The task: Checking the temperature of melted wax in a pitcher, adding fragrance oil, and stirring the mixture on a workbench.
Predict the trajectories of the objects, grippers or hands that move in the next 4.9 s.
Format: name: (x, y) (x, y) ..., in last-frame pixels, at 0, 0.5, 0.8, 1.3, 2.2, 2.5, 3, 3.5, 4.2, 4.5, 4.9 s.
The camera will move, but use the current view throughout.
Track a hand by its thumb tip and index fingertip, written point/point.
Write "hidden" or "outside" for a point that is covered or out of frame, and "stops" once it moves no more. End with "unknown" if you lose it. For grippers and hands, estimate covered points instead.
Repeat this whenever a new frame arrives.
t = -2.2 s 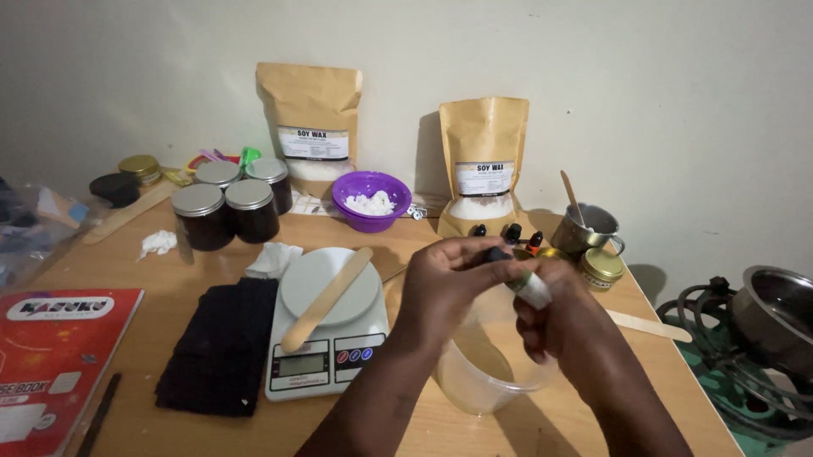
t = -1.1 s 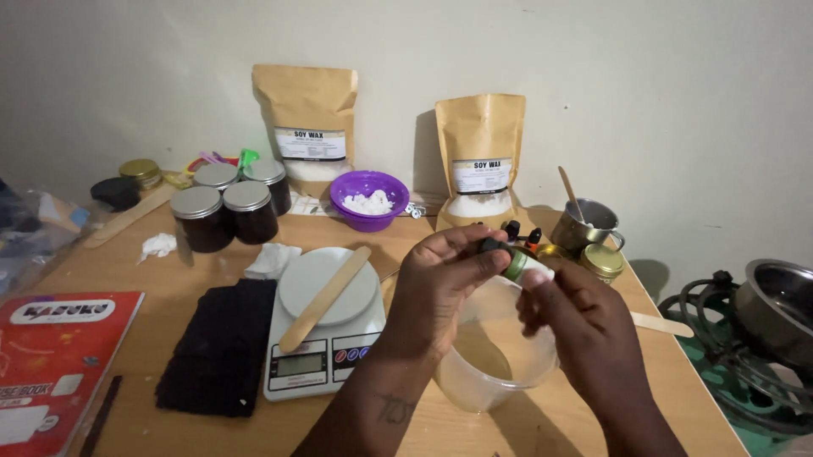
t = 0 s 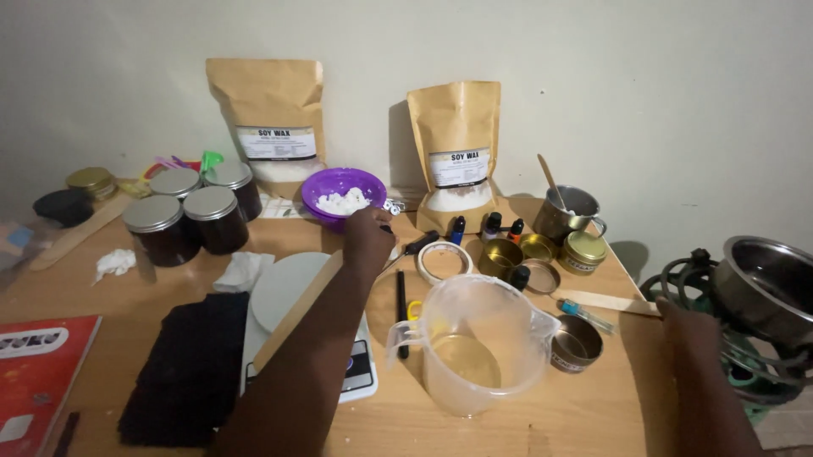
flat wooden stirring stick: (615, 302) (642, 297) (709, 292) (560, 345) (490, 350) (507, 329) (507, 335) (494, 371) (521, 360) (496, 375) (515, 365)
left hand: (395, 239)/(391, 218) (417, 221)/(405, 217) (411, 281)/(425, 324) (421, 316)/(388, 365) (425, 325)/(399, 365) (420, 322)/(394, 364) (426, 323)/(403, 360) (427, 324)/(401, 362) (428, 327)/(398, 368) (435, 333)/(402, 370) (435, 333)/(400, 373)
right hand: (655, 298)/(660, 328) (687, 325)/(684, 308) (778, 284)/(757, 267) (621, 307)/(647, 308) (518, 338)/(507, 329) (538, 352)/(529, 323) (527, 340)/(521, 329) (524, 351)/(508, 337) (555, 341)/(547, 326) (527, 349)/(515, 339) (534, 362)/(513, 343)

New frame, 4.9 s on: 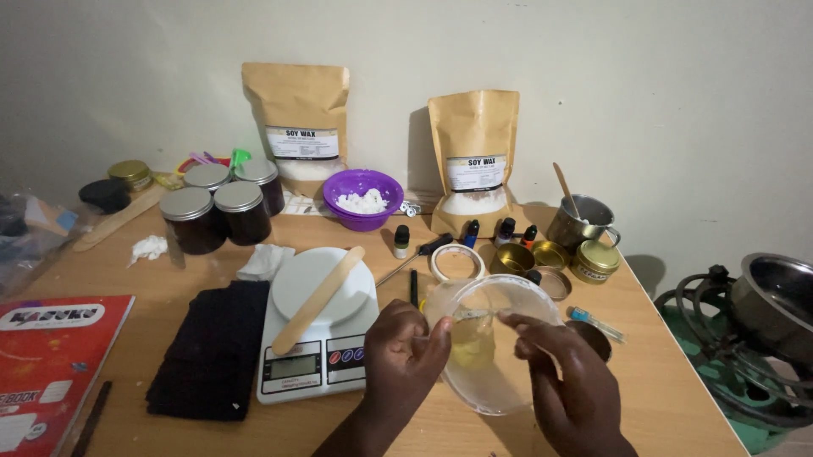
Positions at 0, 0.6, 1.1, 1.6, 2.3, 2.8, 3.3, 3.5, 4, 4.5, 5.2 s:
flat wooden stirring stick: hidden hidden hidden hidden hidden hidden hidden hidden hidden (593, 331) (657, 300)
clear plastic measuring pitcher: (490, 341) (490, 339) (493, 342) (494, 344) (490, 341) (490, 343) (489, 342) (488, 342) (481, 321) (482, 319) (471, 311)
left hand: (445, 318)/(411, 353) (441, 317)/(411, 352) (443, 318)/(411, 354) (444, 320)/(412, 354) (441, 317)/(408, 355) (443, 318)/(409, 355) (439, 316)/(405, 352) (438, 314)/(404, 352) (420, 302)/(394, 338) (419, 301)/(395, 340) (413, 294)/(390, 333)
right hand: (540, 350)/(519, 329) (538, 346)/(527, 333) (541, 347)/(525, 331) (526, 347)/(512, 333) (532, 342)/(517, 328) (520, 346)/(511, 329) (519, 348)/(505, 331) (534, 345)/(515, 332) (606, 329)/(600, 323) (645, 312)/(639, 306) (701, 327)/(695, 311)

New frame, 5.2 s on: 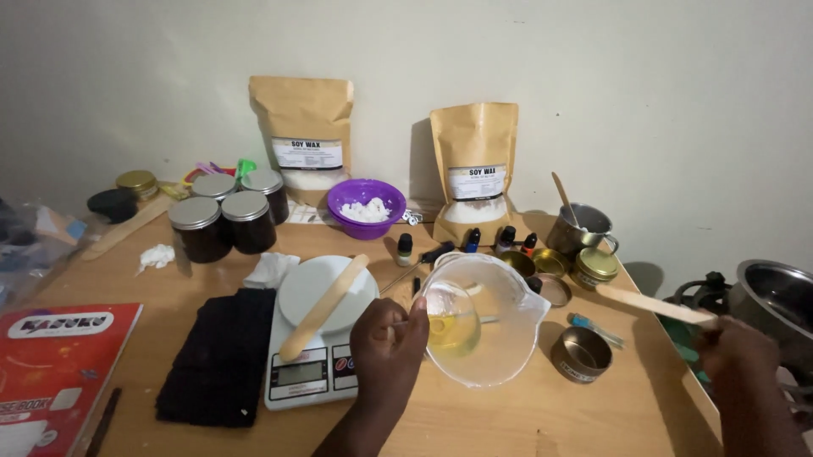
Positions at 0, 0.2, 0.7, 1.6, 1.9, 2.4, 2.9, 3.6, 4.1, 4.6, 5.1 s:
flat wooden stirring stick: (658, 307) (638, 312) (675, 331) stops
clear plastic measuring pitcher: (476, 319) (476, 317) (477, 319) (462, 308) (461, 309) (473, 283) (472, 274) (476, 280) (522, 268) (509, 285) (507, 282)
small open round metal candle tin: (581, 354) (581, 354) (582, 350) (481, 363) stops
left hand: (420, 302)/(397, 340) (418, 302)/(397, 340) (422, 303)/(397, 344) (409, 297)/(389, 342) (410, 296)/(387, 341) (451, 226)/(415, 253) (497, 212)/(460, 212) (509, 230)/(487, 214) (461, 306)/(453, 283) (462, 318)/(455, 301) (460, 321)/(455, 308)
right hand: (702, 334)/(695, 318) (684, 324)/(683, 335) (584, 378)/(585, 302) (461, 398)/(513, 310) (562, 333)/(535, 282) (519, 251)/(510, 244) (524, 272)/(517, 259) (527, 263)/(521, 245) (579, 276)/(575, 260) (564, 290)/(559, 271) (563, 292)/(558, 272)

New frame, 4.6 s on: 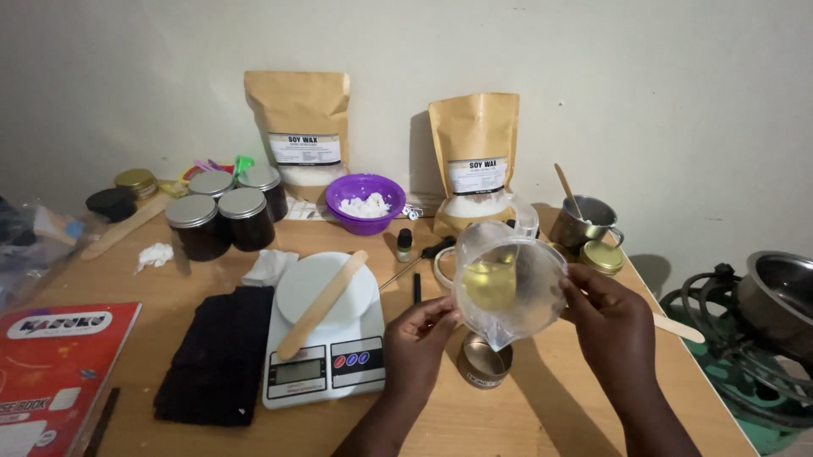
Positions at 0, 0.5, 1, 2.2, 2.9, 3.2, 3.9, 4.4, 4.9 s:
clear plastic measuring pitcher: (507, 281) (505, 277) (506, 273) (506, 262) (504, 256) (506, 251) (510, 245) stops
right hand: (564, 285)/(559, 265) (562, 287)/(557, 267) (564, 287)/(563, 266) (568, 288)/(571, 265) (575, 288)/(574, 263) (575, 290)/(577, 265) (583, 290)/(584, 267) (587, 289)/(586, 270) (585, 289)/(591, 273)

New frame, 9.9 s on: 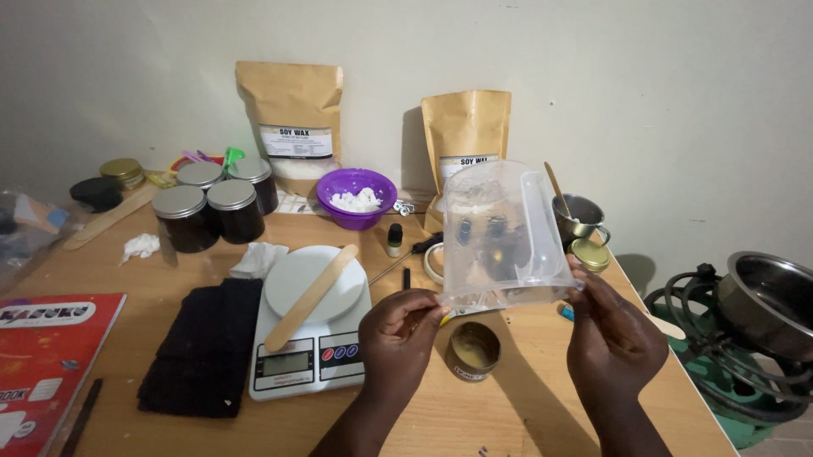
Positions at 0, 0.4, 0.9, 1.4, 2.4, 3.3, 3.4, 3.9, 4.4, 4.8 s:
clear plastic measuring pitcher: (503, 236) (504, 236) (503, 236) (503, 235) (496, 244) (371, 236) (332, 238) (290, 229) (297, 230) (300, 227)
left hand: (446, 308)/(438, 302) (447, 309)/(440, 302) (446, 308)/(439, 302) (445, 309)/(437, 301) (441, 307)/(438, 300) (336, 259)/(321, 277) (292, 229)/(280, 235) (242, 211)/(236, 214) (249, 214)/(242, 218) (256, 212)/(248, 219)
right hand: (571, 285)/(578, 273) (571, 287)/(580, 272) (571, 286)/(579, 273) (570, 287)/(579, 276) (568, 285)/(566, 262) (490, 306)/(494, 276) (460, 334)/(478, 284) (450, 379)/(453, 312) (461, 381)/(457, 316) (465, 381)/(459, 314)

